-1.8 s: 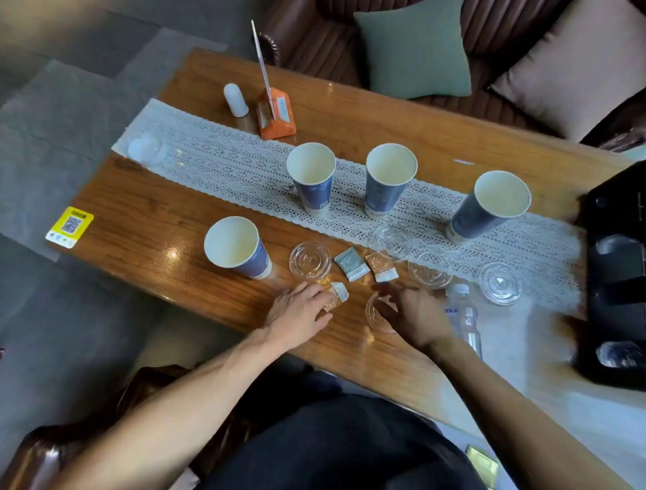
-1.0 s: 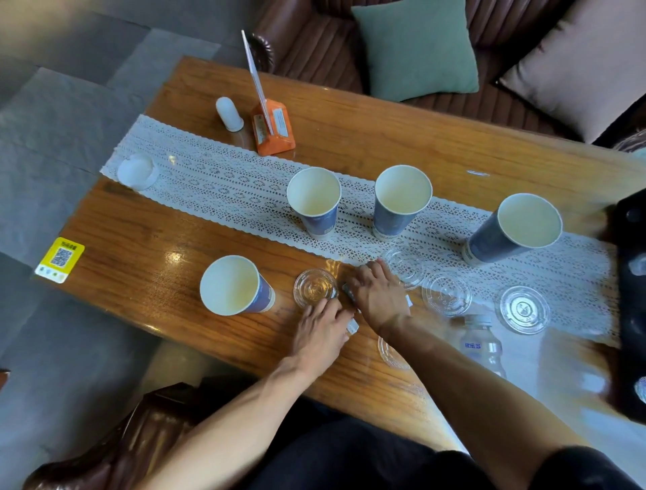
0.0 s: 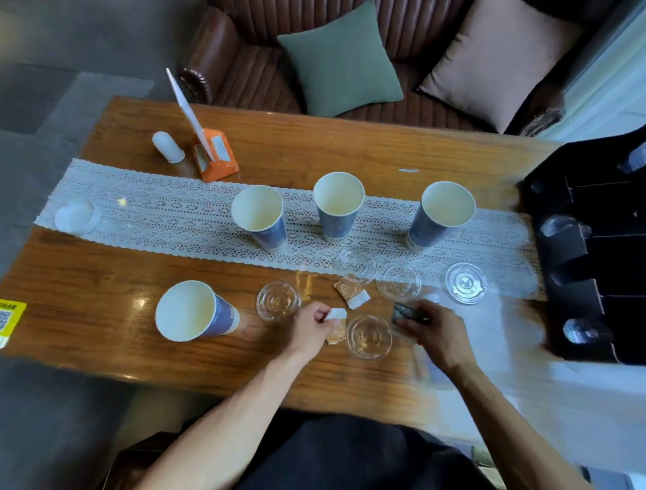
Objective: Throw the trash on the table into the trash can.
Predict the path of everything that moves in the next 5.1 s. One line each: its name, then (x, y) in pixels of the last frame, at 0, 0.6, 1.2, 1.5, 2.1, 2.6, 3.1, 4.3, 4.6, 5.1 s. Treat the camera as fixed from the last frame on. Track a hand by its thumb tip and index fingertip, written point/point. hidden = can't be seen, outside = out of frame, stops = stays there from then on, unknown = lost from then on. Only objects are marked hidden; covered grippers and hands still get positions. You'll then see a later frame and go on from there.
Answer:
orange snack wrapper: (336, 325) (347, 291) (330, 306) (345, 325) (495, 384) outside outside (581, 411) (568, 410) (611, 413)
orange snack wrapper: (352, 292) (363, 300) (342, 314) (360, 338) (531, 403) outside outside (586, 414) (571, 414) (612, 415)
green snack wrapper: (408, 316) (447, 342) (444, 352) (456, 365) (596, 460) outside outside (583, 443) (574, 429) (613, 422)
clear plastic bottle: (434, 349) (434, 349) (454, 348) (466, 361) (626, 452) outside outside (580, 450) (570, 436) (581, 419)
left hand: (335, 321)/(331, 311) (352, 295)/(340, 284) (335, 307)/(326, 301) (351, 328)/(347, 321) (507, 390)/(504, 383) outside outside (587, 409)/(581, 404) (571, 408)/(567, 402) (599, 415)/(591, 408)
right hand: (397, 324)/(403, 319) (436, 343)/(455, 322) (437, 351)/(445, 349) (447, 365)/(456, 342) (593, 453)/(615, 420) outside outside (582, 437)/(574, 447) (578, 428)/(571, 442) (603, 436)/(594, 436)

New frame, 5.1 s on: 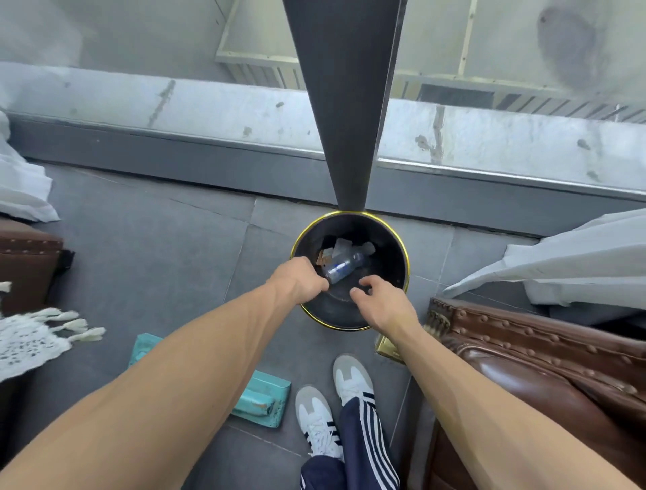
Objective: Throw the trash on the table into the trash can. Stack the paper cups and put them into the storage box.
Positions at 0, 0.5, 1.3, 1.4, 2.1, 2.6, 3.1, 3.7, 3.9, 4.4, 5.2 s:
left hand: (322, 284)/(314, 283) (271, 415)/(269, 372) unknown
right hand: (356, 287)/(362, 279) (429, 367)/(397, 318) unknown

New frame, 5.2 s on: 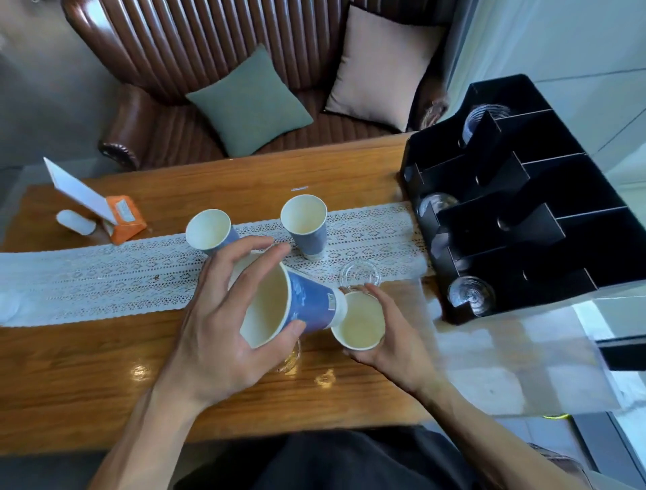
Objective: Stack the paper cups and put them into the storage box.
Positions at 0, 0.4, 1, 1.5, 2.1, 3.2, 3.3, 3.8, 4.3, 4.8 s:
blue paper cup: (288, 301) (355, 312) (368, 324) (360, 325) (359, 325) (368, 330) (374, 327) hidden hidden hidden
blue paper cup: (358, 321) (368, 327) (367, 329) (358, 330) (358, 330) (366, 333) (372, 331) (366, 329) (359, 327) (358, 327)
blue paper cup: (213, 233) (213, 233) (213, 233) (213, 233) (220, 245) (352, 301) (360, 308) (368, 323) (362, 322) (360, 323)
left hand: (302, 316)/(290, 248) (371, 330)/(364, 272) (389, 339)/(382, 296) (268, 227)/(249, 195) (236, 248)/(216, 213) (370, 315)/(370, 265) (378, 327)/(381, 281) (388, 343)/(388, 306) (365, 302)/(366, 273) (323, 242)/(332, 201)
right hand: (341, 356)/(362, 287) (349, 356)/(365, 293) (361, 343)/(369, 296) (351, 363)/(364, 297) (351, 364)/(362, 298) (353, 360)/(365, 296) (354, 358)/(364, 295) (357, 351)/(362, 293) (350, 359)/(363, 295) (352, 362)/(364, 296)

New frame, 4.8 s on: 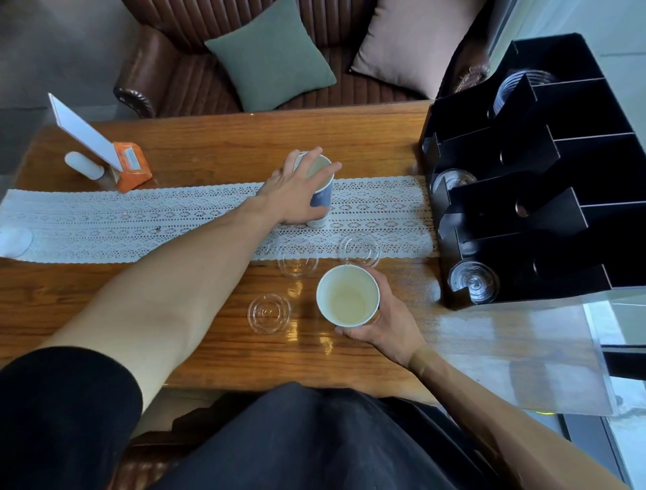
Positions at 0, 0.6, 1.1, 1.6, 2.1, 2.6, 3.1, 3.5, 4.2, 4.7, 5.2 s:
blue paper cup: hidden hidden hidden hidden hidden hidden (369, 290) (421, 316) (637, 197) outside hidden
blue paper cup: (348, 300) (348, 301) (348, 302) (357, 303) (356, 301) (353, 300) (357, 296) (403, 317) (600, 191) outside (638, 243)
blue paper cup: (348, 296) (350, 296) (350, 297) (358, 297) (357, 296) (356, 294) (354, 291) (422, 322) outside hidden hidden
blue paper cup: (316, 186) (319, 191) (325, 244) (352, 288) (357, 295) (352, 296) (377, 286) (436, 318) outside outside hidden
left hand: (323, 209)/(336, 166) (331, 195)/(338, 150) (334, 255)/(340, 198) (370, 314)/(375, 268) (372, 319)/(377, 278) (350, 283)/(360, 256) (306, 303)/(324, 294) (342, 329)/(356, 300) (567, 175)/(567, 120) outside (642, 260)/outside
right hand: (334, 333)/(355, 269) (335, 333)/(355, 270) (333, 331)/(355, 267) (338, 325)/(354, 271) (343, 323)/(356, 266) (333, 326)/(357, 266) (353, 320)/(368, 284) (415, 355)/(422, 310) (630, 285)/outside (624, 282)/outside (623, 277)/outside

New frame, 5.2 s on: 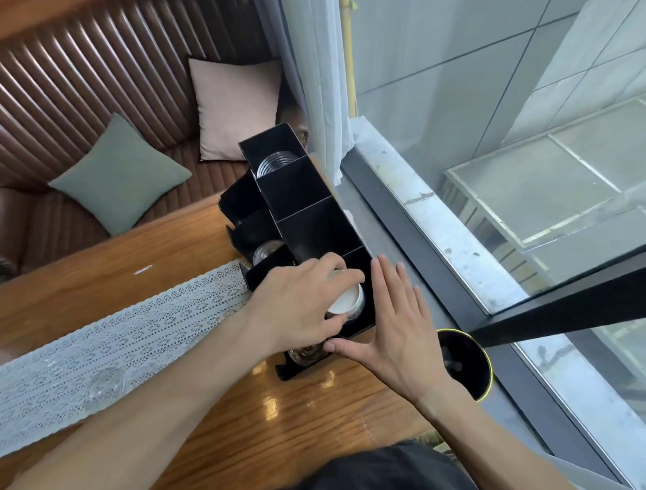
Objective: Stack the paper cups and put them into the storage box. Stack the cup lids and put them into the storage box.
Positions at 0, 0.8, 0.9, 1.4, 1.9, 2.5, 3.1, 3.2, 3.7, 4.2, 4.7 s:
blue paper cup: (345, 296) (358, 305) (362, 304) (357, 299) (357, 299) hidden hidden hidden hidden hidden hidden
clear plastic cup lid: (126, 466) (126, 466) (126, 466) (126, 466) (126, 466) (126, 466) (126, 466) (126, 466) (126, 465) (155, 446) (134, 473)
left hand: (344, 314)/(360, 273) (356, 315)/(365, 285) (354, 313)/(367, 287) (330, 314)/(334, 283) (199, 472)/(210, 458) outside outside/(40, 458) outside/(39, 455) outside/(44, 455) outside/(38, 458) outside/(46, 451)
right hand: (322, 342)/(376, 262) (323, 339)/(375, 261) (324, 339)/(376, 261) (325, 343)/(359, 278) (250, 468)/(249, 442) (174, 480)/(179, 454) outside/(102, 443) outside/(101, 448) outside/(105, 448) outside/(146, 433) (126, 460)/(115, 449)

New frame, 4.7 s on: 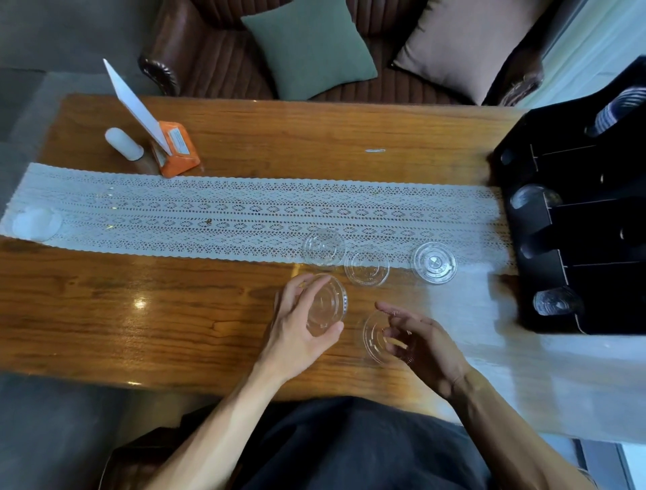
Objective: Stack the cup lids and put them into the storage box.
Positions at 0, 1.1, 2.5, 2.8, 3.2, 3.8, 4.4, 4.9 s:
clear plastic cup lid: (324, 304) (384, 319) (387, 315) (404, 312) (414, 304) (411, 298) (397, 303) (395, 300)
clear plastic cup lid: (382, 337) (389, 324) (387, 319) (402, 315) (412, 307) (408, 302) (394, 306) (392, 303)
clear plastic cup lid: (324, 248) (324, 248) (324, 248) (324, 248) (328, 247) (359, 266) (391, 298) (391, 298)
left hand: (339, 325)/(328, 278) (396, 357)/(402, 294) (408, 354)/(402, 283) (373, 280)/(366, 250) (326, 271)/(341, 228) (369, 295)/(372, 238) (393, 339)/(417, 274) (412, 331)/(401, 265)
right hand: (390, 323)/(376, 308) (411, 284)/(364, 289) (390, 292)/(381, 267) (404, 299)/(393, 270) (431, 279)/(402, 265) (427, 270)/(400, 258) (414, 264)/(377, 257) (421, 266)/(387, 253)

